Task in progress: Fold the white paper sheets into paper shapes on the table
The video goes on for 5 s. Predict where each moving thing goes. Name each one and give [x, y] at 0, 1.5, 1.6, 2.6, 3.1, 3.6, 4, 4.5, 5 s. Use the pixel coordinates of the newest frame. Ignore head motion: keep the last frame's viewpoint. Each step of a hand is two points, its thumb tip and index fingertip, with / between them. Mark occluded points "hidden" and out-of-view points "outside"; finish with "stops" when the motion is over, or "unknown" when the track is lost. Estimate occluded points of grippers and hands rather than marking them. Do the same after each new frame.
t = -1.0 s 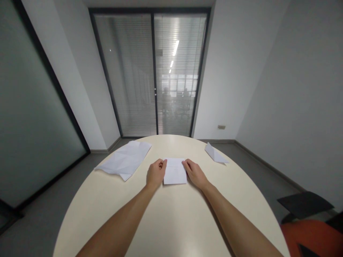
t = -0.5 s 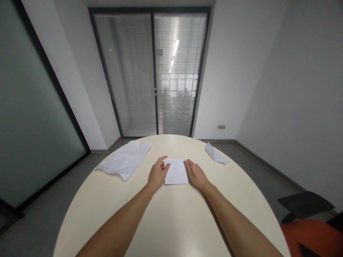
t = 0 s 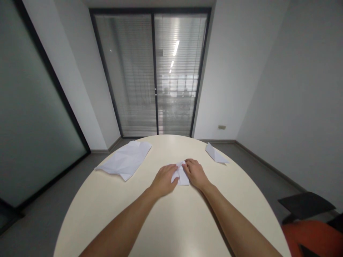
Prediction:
white origami paper: [181, 173] [174, 173] [175, 172] [176, 173] [176, 170] [176, 170] [175, 168] [176, 170] [177, 172]
left hand: [176, 176]/[179, 167] [167, 171]/[172, 171] [170, 171]/[173, 170] [173, 175]/[176, 172] [170, 175]/[175, 171] [171, 175]/[175, 169] [171, 174]/[175, 170] [170, 171]/[174, 170] [169, 168]/[171, 169]
right hand: [183, 164]/[183, 168] [175, 184]/[174, 167] [176, 183]/[175, 167] [181, 179]/[177, 174] [177, 177]/[177, 166] [177, 181]/[173, 169] [177, 175]/[172, 172] [180, 175]/[174, 170] [183, 169]/[180, 166]

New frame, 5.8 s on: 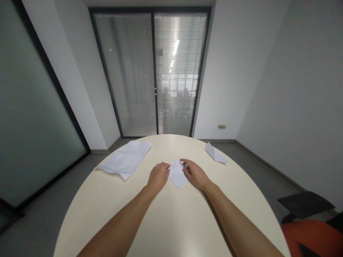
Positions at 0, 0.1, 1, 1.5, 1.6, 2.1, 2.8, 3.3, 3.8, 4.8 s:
right hand: [184, 170]/[180, 161] [185, 170]/[179, 161] [177, 176]/[170, 171] [173, 181]/[176, 166] [172, 181]/[176, 166] [173, 183]/[175, 166] [185, 168]/[185, 166] [185, 165]/[184, 166] [185, 165]/[183, 163] [180, 169]/[182, 154]

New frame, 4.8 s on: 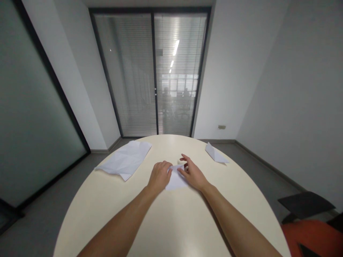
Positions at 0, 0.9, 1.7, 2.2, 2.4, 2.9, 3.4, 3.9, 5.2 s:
white origami paper: [176, 178] [177, 170] [179, 167] [179, 166] [178, 167] [177, 169] stops
right hand: [180, 169]/[182, 155] [178, 173]/[181, 156] [187, 167]/[182, 165] [188, 170]/[183, 170] [185, 173]/[179, 172] [181, 176]/[175, 169] [184, 174]/[177, 170] [184, 175]/[178, 172] [182, 168]/[180, 167]

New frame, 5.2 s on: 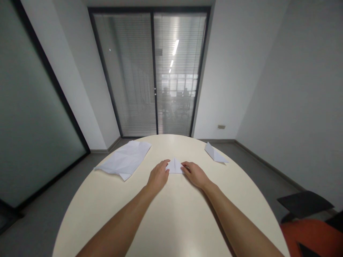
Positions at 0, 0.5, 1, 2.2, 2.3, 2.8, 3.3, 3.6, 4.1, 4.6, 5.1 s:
left hand: [167, 170]/[170, 161] [167, 171]/[171, 163] [167, 171]/[172, 167] [174, 175]/[176, 171] [174, 174]/[176, 171] [174, 174]/[176, 171] [174, 174]/[176, 171] [174, 174]/[176, 171] [172, 173]/[174, 169] [172, 172]/[175, 171] [168, 169]/[170, 169]
right hand: [182, 167]/[180, 167] [182, 168]/[178, 166] [182, 169]/[178, 165] [176, 176]/[175, 165] [177, 175]/[175, 165] [176, 175]/[174, 166] [176, 175]/[174, 168] [177, 175]/[174, 167] [178, 171]/[174, 168] [177, 172]/[172, 170] [180, 172]/[177, 170]

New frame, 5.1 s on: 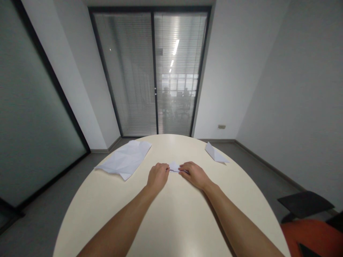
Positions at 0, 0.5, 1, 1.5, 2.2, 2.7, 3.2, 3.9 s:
left hand: [168, 169]/[170, 169] [169, 168]/[172, 169] [171, 166]/[174, 158] [171, 169]/[170, 155] [171, 171]/[178, 168] [174, 173]/[178, 172] [175, 174]/[177, 169] [174, 174]/[177, 168]
right hand: [180, 172]/[178, 170] [180, 171]/[179, 171] [180, 168]/[177, 167] [183, 165]/[179, 160] [188, 167]/[181, 165] [179, 171]/[172, 167] [178, 175]/[177, 163] [179, 171]/[177, 159]

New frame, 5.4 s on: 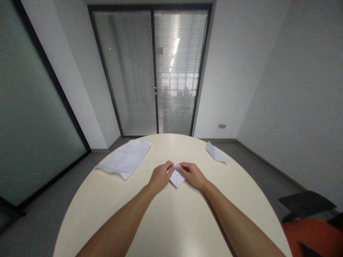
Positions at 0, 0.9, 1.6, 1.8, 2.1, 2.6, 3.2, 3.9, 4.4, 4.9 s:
white origami paper: [177, 176] [175, 171] [175, 167] [176, 167] [178, 171] [178, 173] [176, 167] [178, 171] [177, 166] [177, 160]
left hand: [174, 167]/[174, 169] [171, 166]/[170, 164] [170, 167]/[171, 160] [168, 165]/[171, 160] [171, 167]/[174, 163] [172, 168]/[176, 166] [170, 163]/[173, 163] [173, 165]/[174, 163] [166, 159]/[167, 160] [160, 156]/[160, 157]
right hand: [177, 168]/[176, 172] [176, 176]/[177, 170] [179, 173]/[176, 164] [180, 171]/[177, 165] [180, 167]/[181, 172] [180, 167]/[176, 167] [180, 165]/[177, 162] [180, 163]/[175, 163] [188, 157]/[185, 157] [194, 156]/[194, 154]

